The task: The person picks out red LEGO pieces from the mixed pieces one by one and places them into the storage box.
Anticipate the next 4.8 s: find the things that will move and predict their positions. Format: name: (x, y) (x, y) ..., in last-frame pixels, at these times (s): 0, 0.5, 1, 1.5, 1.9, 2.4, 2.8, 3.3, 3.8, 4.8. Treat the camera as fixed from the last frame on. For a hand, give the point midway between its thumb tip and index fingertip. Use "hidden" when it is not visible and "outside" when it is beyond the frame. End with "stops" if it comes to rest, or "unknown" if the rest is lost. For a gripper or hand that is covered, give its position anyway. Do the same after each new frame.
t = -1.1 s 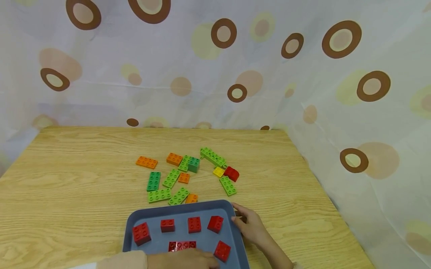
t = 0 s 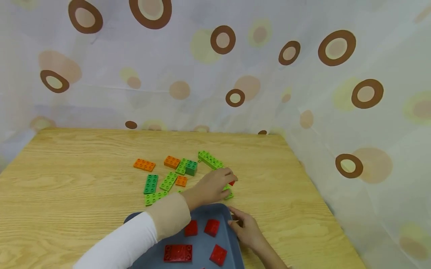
red curved LEGO brick: (232, 182) (232, 182) (235, 178) (235, 180) (236, 180) (232, 177) (227, 178) (213, 194) (172, 245) hidden
left hand: (239, 183) (240, 174) (240, 176) (238, 179) (239, 179) (238, 177) (233, 178) (220, 194) (185, 240) outside

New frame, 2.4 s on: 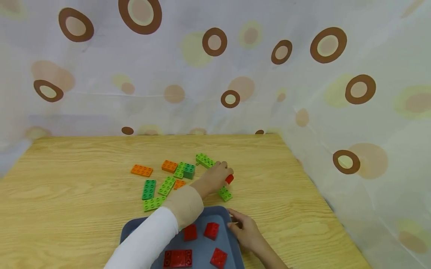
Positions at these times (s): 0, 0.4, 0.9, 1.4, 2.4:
red curved LEGO brick: (229, 179) (223, 180) (209, 197) (170, 250) hidden
left hand: (236, 178) (230, 179) (218, 196) (184, 244) outside

